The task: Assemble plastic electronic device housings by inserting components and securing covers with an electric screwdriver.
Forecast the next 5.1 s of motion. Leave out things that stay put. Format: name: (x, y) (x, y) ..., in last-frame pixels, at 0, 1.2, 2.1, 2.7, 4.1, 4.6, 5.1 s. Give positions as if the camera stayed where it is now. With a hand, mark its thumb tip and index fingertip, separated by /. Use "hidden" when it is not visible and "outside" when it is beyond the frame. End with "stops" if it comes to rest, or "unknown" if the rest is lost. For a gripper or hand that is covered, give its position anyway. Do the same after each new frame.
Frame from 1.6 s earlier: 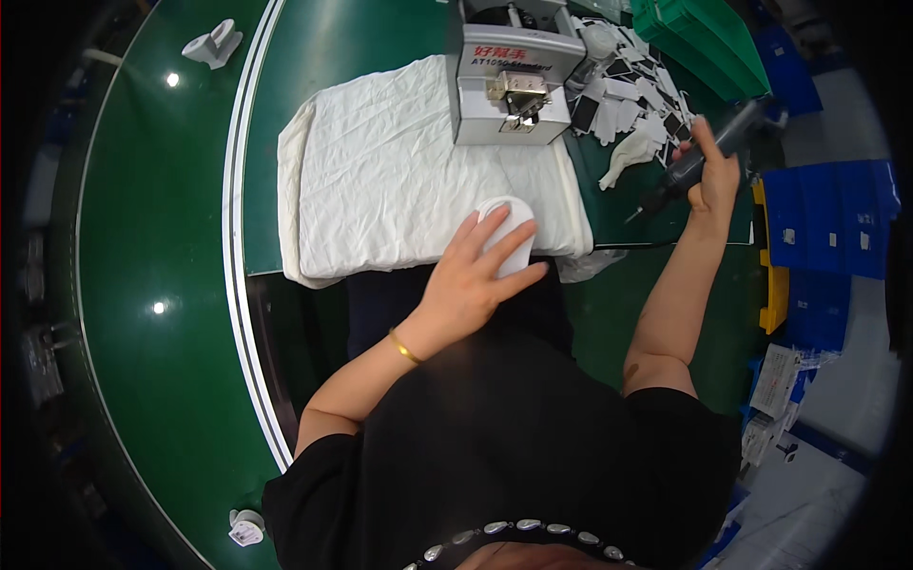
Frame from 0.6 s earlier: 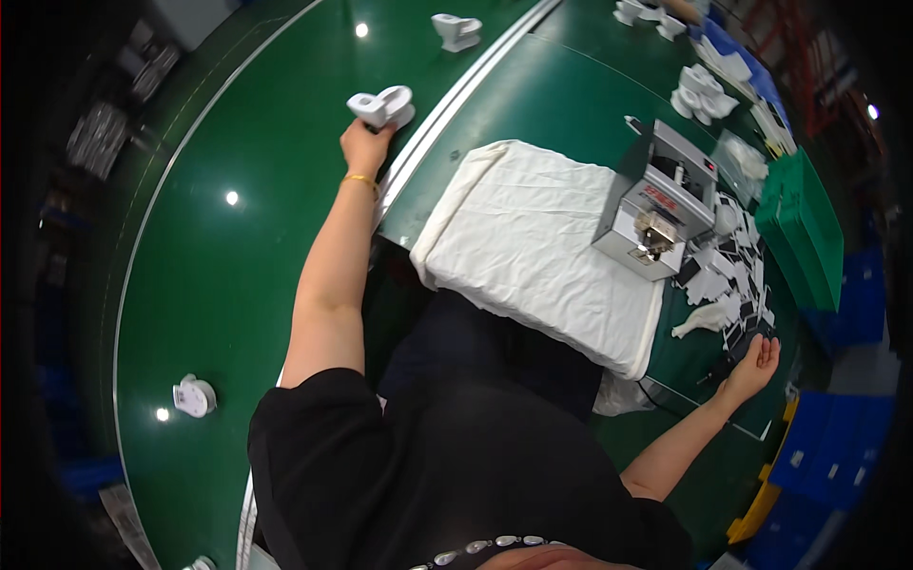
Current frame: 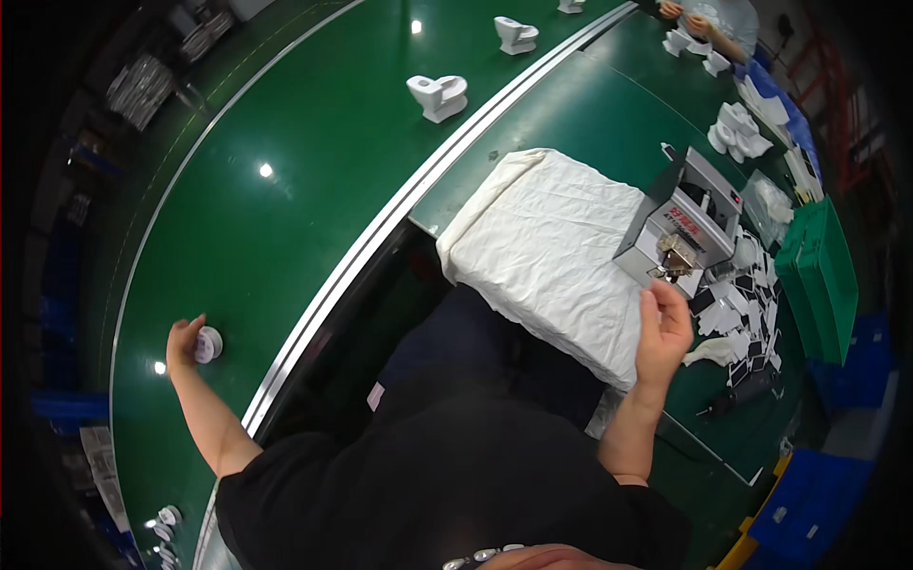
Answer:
white miniature toilet housing: (207, 343) (608, 338) (607, 332) (602, 336) (604, 338) (597, 351) (597, 356)
black electric screwdriver: (742, 392) (742, 392) (742, 392) (742, 392) (748, 386) (773, 377) (763, 230)
white battery cover: hidden hidden (687, 320) (614, 349) (607, 344) (598, 358) (598, 359)
left hand: (201, 314)/(197, 322) (598, 392)/(639, 285) (602, 383)/(627, 266) (601, 382)/(627, 269) (595, 381)/(625, 284) (581, 383)/(620, 348) (584, 382)/(618, 349)
right hand: (646, 296)/(654, 284) (647, 328)/(631, 307) (701, 338)/(715, 317) (619, 337)/(633, 325) (747, 363)/(767, 378) (791, 375)/(806, 353) (733, 230)/(770, 201)

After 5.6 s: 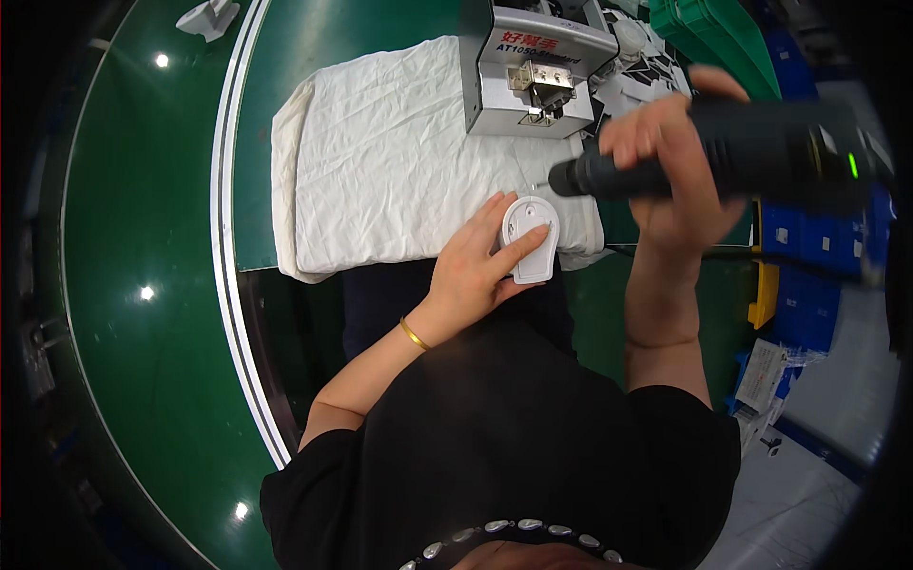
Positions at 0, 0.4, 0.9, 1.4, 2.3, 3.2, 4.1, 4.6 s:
black electric screwdriver: (713, 154) (698, 204) (680, 206) (720, 149) (704, 173) stops
small off-white wiping rag: hidden hidden hidden hidden (631, 160) (520, 174) (535, 176) (528, 176)
right hand: (665, 123)/(687, 57) (650, 187)/(687, 108) (598, 193)/(645, 125) (711, 109)/(711, 97) (628, 168)/(638, 158) (550, 202)/(536, 189) (562, 210)/(553, 198) (547, 218)/(542, 206)

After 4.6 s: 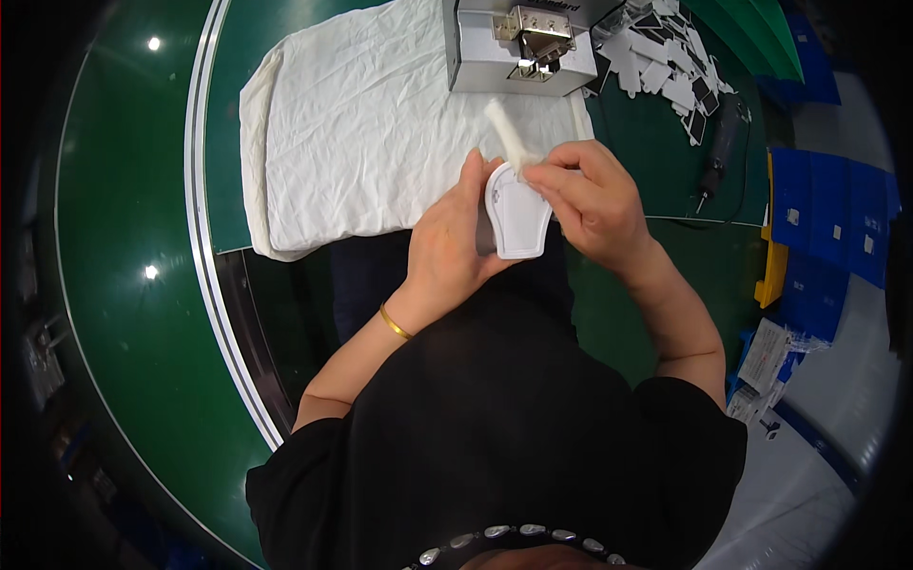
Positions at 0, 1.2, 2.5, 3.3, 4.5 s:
white miniature toilet housing: (516, 209) (531, 199) (551, 199) (528, 194) (512, 193)
small off-white wiping rag: (511, 138) (542, 226) (553, 226) (531, 137) (586, 151)
right hand: (543, 185)/(536, 172) (546, 256)/(546, 243) (544, 250)/(550, 248) (538, 169)/(545, 162) (563, 144)/(570, 136)

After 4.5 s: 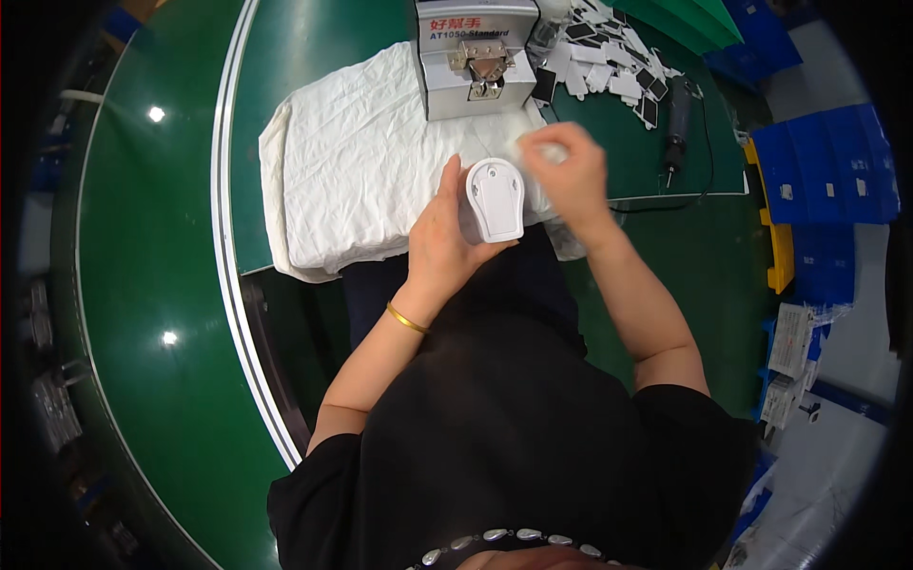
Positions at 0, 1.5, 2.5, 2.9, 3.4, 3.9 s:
white miniature toilet housing: (494, 199) (143, 219) (181, 97) stops
white miniature toilet housing: hidden outside (218, 492) (436, 225) (486, 194) (471, 200)
small off-white wiping rag: (549, 151) hidden (561, 79) stops
left hand: (506, 239)/(453, 156) (198, 192)/(174, 206) (199, 484)/(204, 478) (349, 166)/(409, 166) (525, 245)/(490, 138) (515, 247)/(444, 137)
right hand: (528, 148)/(533, 141) (450, 209)/(439, 190) (416, 253)/(406, 241) (431, 273)/(447, 155) (578, 84)/(591, 85) (609, 81)/(613, 82)

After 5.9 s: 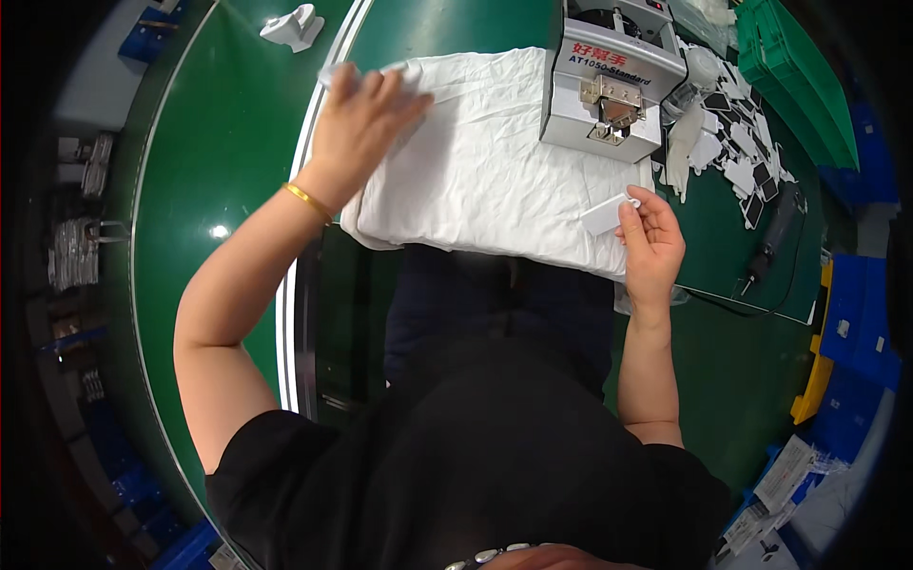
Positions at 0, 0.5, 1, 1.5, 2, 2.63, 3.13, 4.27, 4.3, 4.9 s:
white miniature toilet housing: (364, 85) (337, 84) (476, 219) (526, 250) (539, 261) (548, 268) (570, 269) (569, 251) stops
black electric screwdriver: (775, 237) (775, 237) (775, 237) (775, 237) (775, 237) (775, 237) (785, 227) (690, 52) (690, 54) (709, 198)
white battery cover: (608, 215) (605, 212) (611, 221) (587, 257) (545, 279) (546, 287) (569, 278) (569, 263) stops
left hand: (385, 105)/(423, 84) (358, 106)/(394, 82) (506, 294)/(459, 157) (537, 327)/(518, 189) (543, 335)/(542, 203) (543, 282)/(559, 228) (573, 332)/(578, 215) (571, 295)/(591, 242) stops
right hand: (624, 205)/(627, 187) (620, 205)/(623, 188) (637, 212)/(651, 180) (608, 250)/(630, 202) (562, 277)/(559, 241) (557, 272)/(587, 192) (770, 209)/(804, 223) (662, 34)/outside (656, 30)/outside (695, 190)/(721, 94)

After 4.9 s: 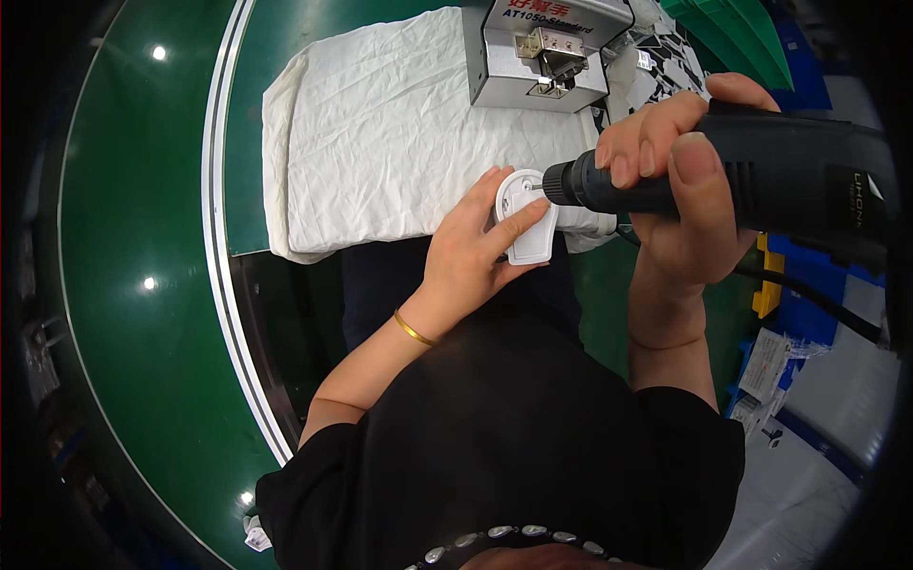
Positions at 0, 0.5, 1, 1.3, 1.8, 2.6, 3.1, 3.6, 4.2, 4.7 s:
white miniature toilet housing: (525, 217) (528, 217) (525, 213) (533, 210) (519, 198) (559, 201) (495, 147) (431, 173) (112, 248) (128, 212)
black electric screwdriver: (720, 171) (699, 169) (713, 144) (747, 167) (705, 150) (727, 138) (692, 99) (685, 101) (712, 115) (712, 115)
white battery cover: (529, 229) (530, 229) (526, 226) (536, 219) (518, 208) hidden hidden hidden hidden hidden
left hand: (533, 258)/(547, 204) (538, 257)/(546, 204) (530, 255)/(543, 201) (525, 252)/(571, 198) (511, 253)/(553, 218) (397, 203)/(413, 151) (369, 189)/(350, 152) (388, 183)/(314, 146) (174, 183)/(138, 211) (190, 436)/(162, 429)
right hand: (702, 160)/(712, 55) (643, 148)/(669, 59) (684, 133)/(685, 52) (768, 130)/(757, 126) (704, 126)/(708, 127) (724, 117)/(727, 114) (676, 82)/(682, 73) (673, 81)/(675, 71) (660, 108)/(668, 91) (509, 217)/(505, 201)

